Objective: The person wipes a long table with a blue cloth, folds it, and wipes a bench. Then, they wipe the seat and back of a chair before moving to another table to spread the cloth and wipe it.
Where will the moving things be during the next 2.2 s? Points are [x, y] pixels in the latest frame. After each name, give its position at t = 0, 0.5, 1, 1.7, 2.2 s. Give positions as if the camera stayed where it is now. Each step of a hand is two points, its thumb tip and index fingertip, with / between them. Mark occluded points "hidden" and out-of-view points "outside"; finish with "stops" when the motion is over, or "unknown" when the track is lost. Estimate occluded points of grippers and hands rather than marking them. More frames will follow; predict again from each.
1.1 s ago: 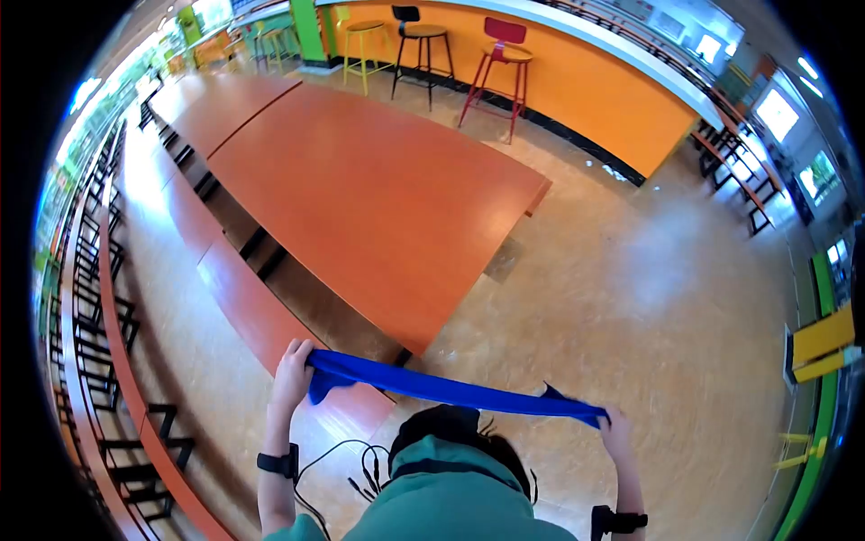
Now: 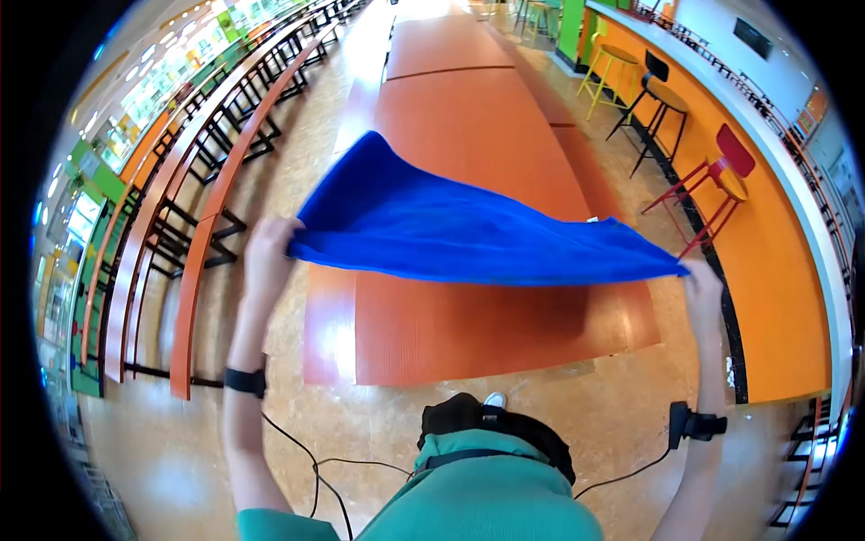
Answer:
blue cloth: [473, 239] [488, 295] [479, 331] [477, 319] [473, 270]
left hand: [290, 246]/[297, 231] [349, 368]/[357, 347] [356, 425]/[356, 399] [417, 351]/[411, 324] [411, 266]/[406, 244]
right hand: [682, 278]/[680, 268] [624, 357]/[621, 345] [620, 378]/[617, 360] [553, 331]/[552, 308] [541, 257]/[539, 235]

